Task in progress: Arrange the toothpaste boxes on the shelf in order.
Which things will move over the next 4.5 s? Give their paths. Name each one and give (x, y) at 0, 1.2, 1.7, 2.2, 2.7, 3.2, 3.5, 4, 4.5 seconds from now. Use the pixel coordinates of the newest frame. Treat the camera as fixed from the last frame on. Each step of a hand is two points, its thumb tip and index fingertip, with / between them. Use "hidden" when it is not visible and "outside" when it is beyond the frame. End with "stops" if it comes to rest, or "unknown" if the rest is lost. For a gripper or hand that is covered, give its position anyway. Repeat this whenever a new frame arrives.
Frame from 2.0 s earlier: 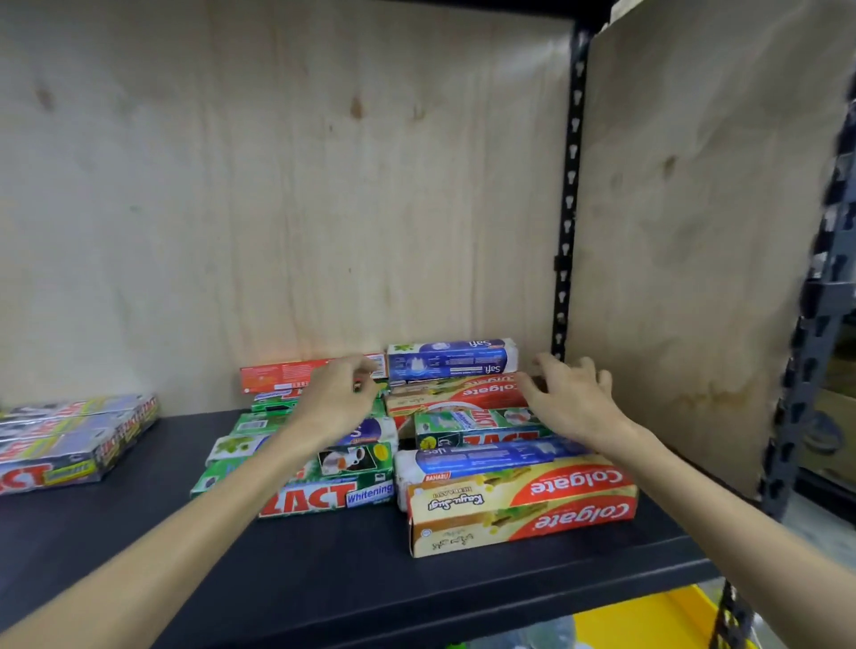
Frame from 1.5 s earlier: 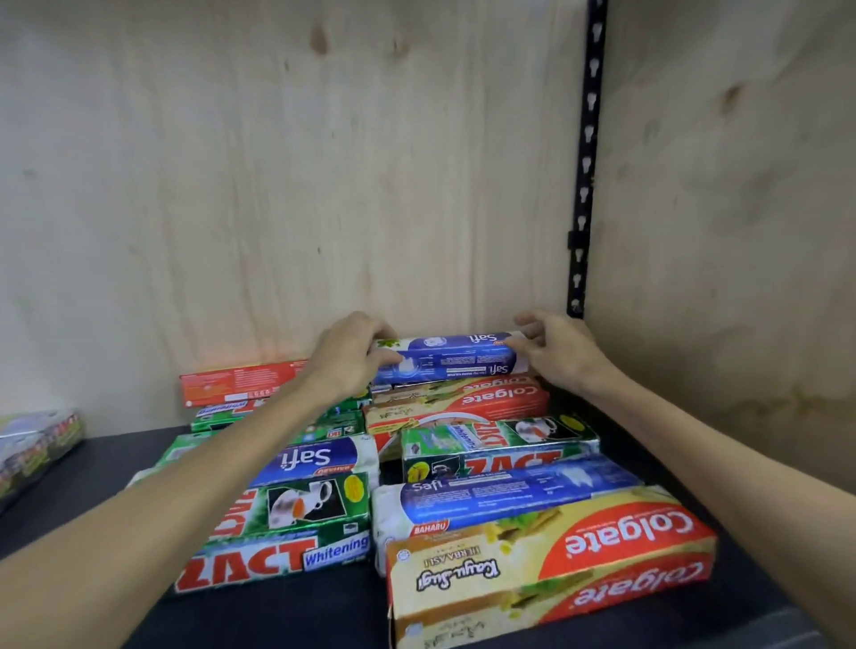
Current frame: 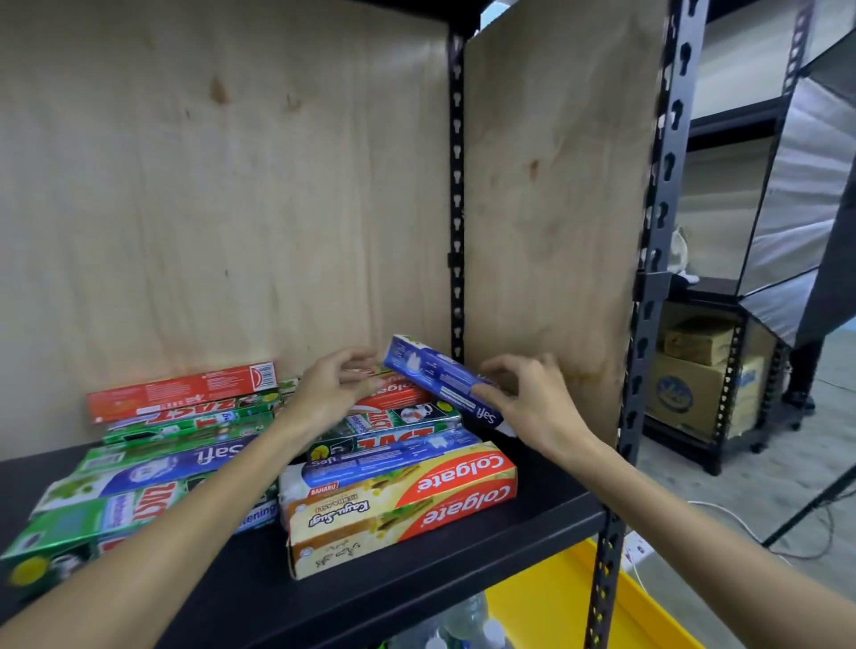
blue Safi toothpaste box: (448, 383) hidden (336, 411) stops
silver Zact Smokers toothpaste box: hidden (355, 373) (362, 368) (366, 361) (372, 345) (170, 416) outside outside outside
left hand: (384, 380)/(376, 350) (317, 372)/(307, 360) (329, 368)/(310, 354) (341, 364)/(326, 338) (340, 351)/(330, 324) (70, 420)/(88, 372) outside outside outside
right hand: (476, 383)/(483, 361) (390, 361)/(407, 347) (387, 361)/(407, 340) (389, 354)/(405, 332) (408, 340)/(423, 311) (214, 437)/(262, 384) outside outside outside

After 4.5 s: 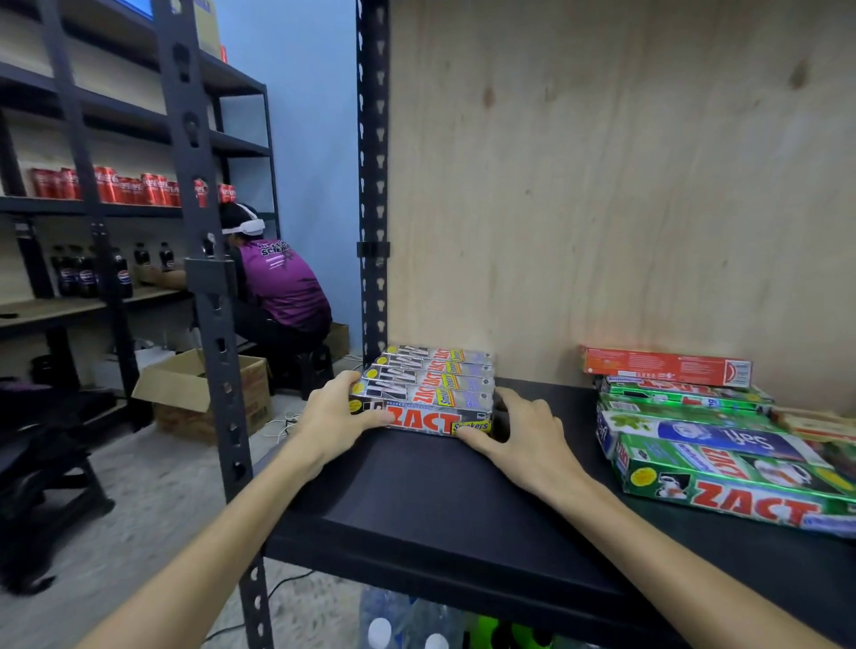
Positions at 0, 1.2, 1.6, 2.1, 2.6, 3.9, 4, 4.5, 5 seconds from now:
red and gold Colgate toothpaste box: (666, 367) (666, 367) (676, 366) (707, 369) (731, 371) (564, 371) (564, 371) (563, 371) (557, 380)
left hand: (394, 411)/(361, 370) (635, 356)/(628, 355) (670, 395)/(593, 337) (687, 399)/(640, 353) (708, 398)/(661, 355) (515, 361)/(507, 358) (514, 361)/(504, 346) (511, 376)/(506, 357) (512, 375)/(502, 357)
right hand: (460, 423)/(485, 392) (817, 424)/(830, 353) (759, 431)/(756, 355) (792, 433)/(777, 360) (810, 402)/(796, 362) (615, 373)/(633, 365) (617, 371)/(632, 362) (633, 362)/(639, 380) (648, 349)/(645, 352)

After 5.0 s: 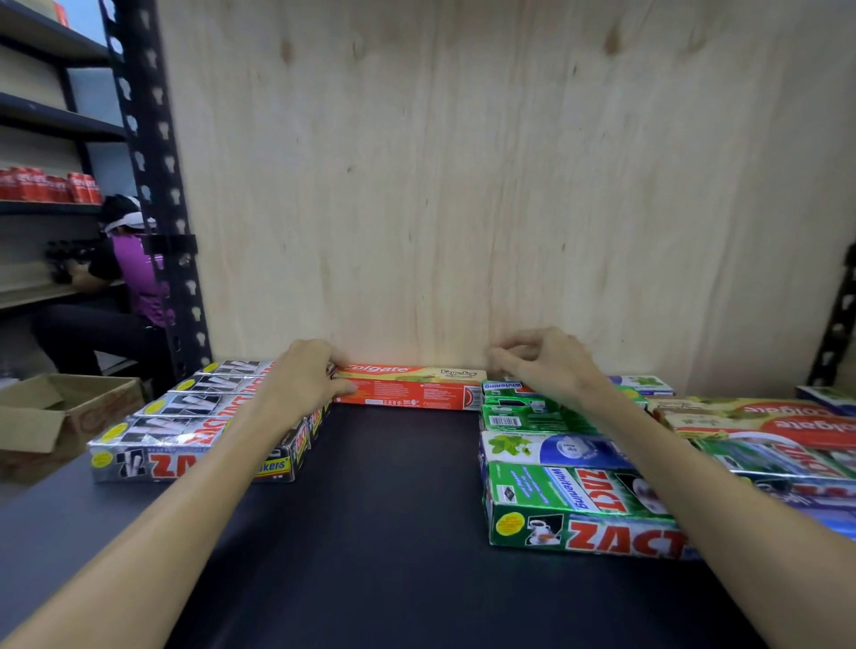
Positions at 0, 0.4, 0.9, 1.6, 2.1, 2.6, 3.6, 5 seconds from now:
red and gold Colgate toothpaste box: outside outside outside outside outside outside outside (379, 545)
left hand: (355, 386)/(347, 366) (359, 382)/(344, 360) (353, 391)/(346, 363) (529, 412)/(527, 408) (546, 423)/(519, 399) (573, 419)/(547, 404) outside/(818, 607) outside/(271, 528)
right hand: (492, 346)/(494, 349) (471, 354)/(478, 348) (455, 377)/(476, 361) (654, 415)/(643, 395) (736, 462)/(733, 410) (744, 454)/(736, 434) outside (462, 549)/(465, 457)

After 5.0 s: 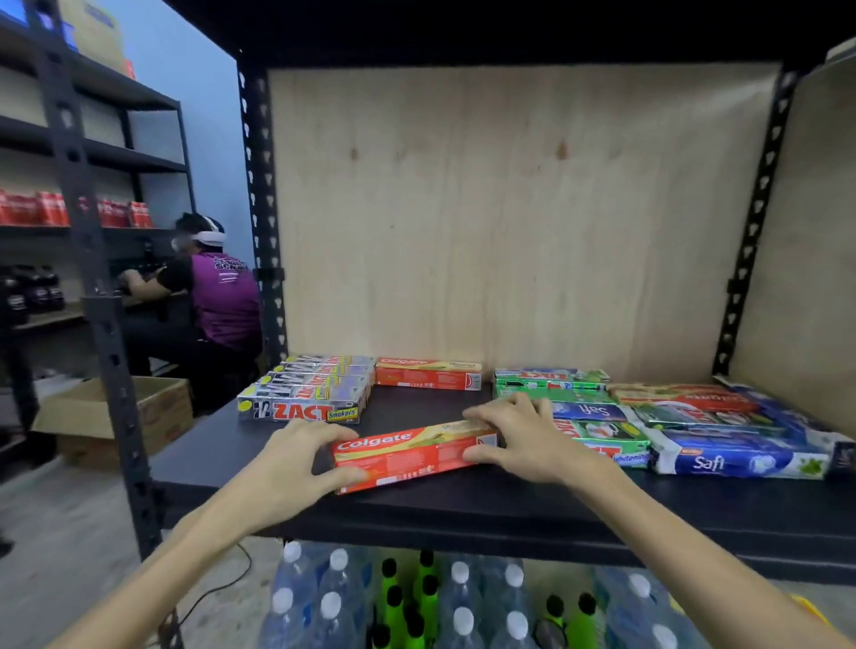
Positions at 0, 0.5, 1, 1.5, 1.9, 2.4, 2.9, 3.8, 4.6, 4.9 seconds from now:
red and gold Colgate toothpaste box: (415, 455) (431, 369) (430, 385) stops
red and gold Colgate toothpaste box: (686, 400) (686, 400) (686, 400) (686, 400) (686, 400) (686, 400) (682, 399) (500, 438) (430, 474) (432, 467)
left hand: (370, 471)/(362, 432) (388, 372)/(394, 351) (389, 389)/(386, 351) (390, 390)/(386, 362) (410, 371)/(398, 353) (589, 374)/(582, 359) (641, 397)/(633, 387) (434, 406)/(452, 399) (388, 463)/(356, 417) (373, 475)/(359, 424)
right hand: (462, 445)/(464, 405) (469, 365)/(474, 350) (460, 391)/(471, 363) (458, 386)/(473, 361) (459, 370)/(478, 353) (656, 379)/(669, 361) (717, 395)/(702, 379) (553, 424)/(543, 411) (501, 496)/(499, 457) (512, 463)/(501, 451)

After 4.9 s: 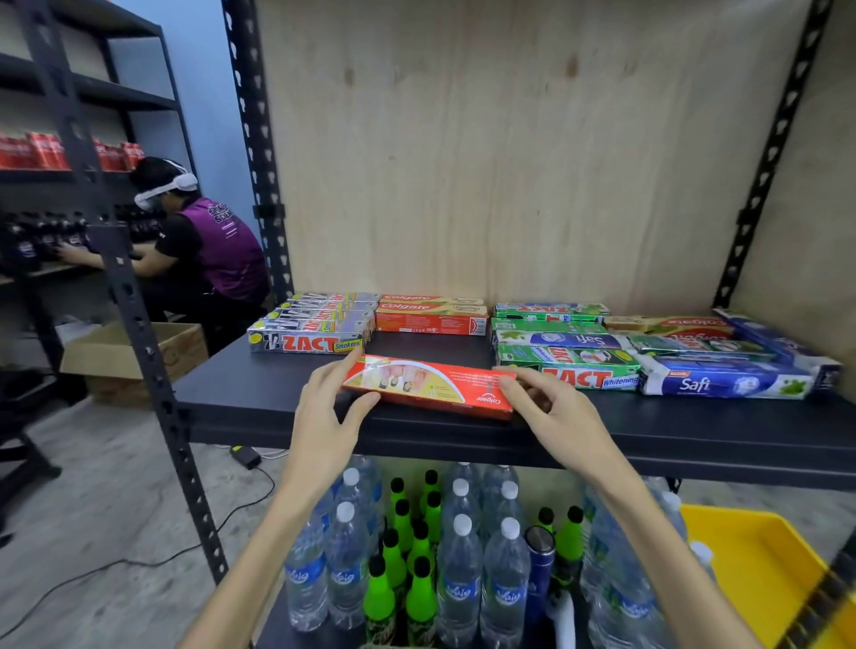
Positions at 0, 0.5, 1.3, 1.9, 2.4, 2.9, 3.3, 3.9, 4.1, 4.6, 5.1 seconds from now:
red and gold Colgate toothpaste box: (431, 385) (437, 391) (421, 390) (387, 381) (407, 368) (412, 372) (409, 370) (425, 308) (440, 312) (427, 329) (427, 328)
left hand: (376, 392)/(362, 347) (372, 383)/(376, 364) (433, 424)/(412, 383) (333, 393)/(348, 360) (343, 360)/(355, 351) (351, 357)/(358, 350) (348, 346)/(354, 343) (380, 316)/(374, 289) (400, 318)/(397, 300) (388, 329)/(389, 304) (393, 326)/(386, 297)
right hand: (505, 379)/(495, 371) (510, 393)/(503, 369) (454, 414)/(439, 416) (452, 393)/(459, 336) (459, 384)/(461, 343) (475, 360)/(474, 350) (467, 383)/(470, 344) (475, 310)/(480, 288) (482, 308)/(487, 290) (466, 331)/(475, 303) (465, 328)/(480, 292)

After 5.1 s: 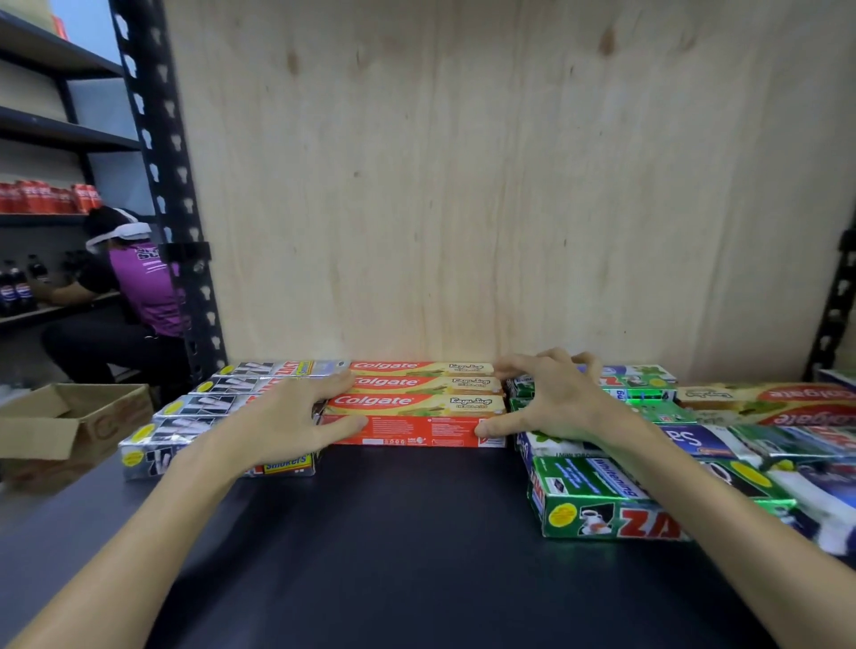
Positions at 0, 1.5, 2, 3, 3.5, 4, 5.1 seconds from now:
red and gold Colgate toothpaste box: (769, 400) (769, 400) (769, 400) (769, 400) (769, 400) (769, 400) (673, 500)
left hand: (362, 420)/(354, 370) (362, 419)/(357, 377) (267, 388)/(265, 411) (290, 371)/(294, 387) (502, 417)/(461, 356) (751, 385)/(711, 357) (621, 491)/(586, 424)
right hand: (474, 421)/(490, 358) (465, 430)/(483, 349) (457, 420)/(478, 349) (455, 415)/(471, 350) (584, 436)/(584, 357) (841, 384)/(824, 350) (759, 502)/(720, 416)

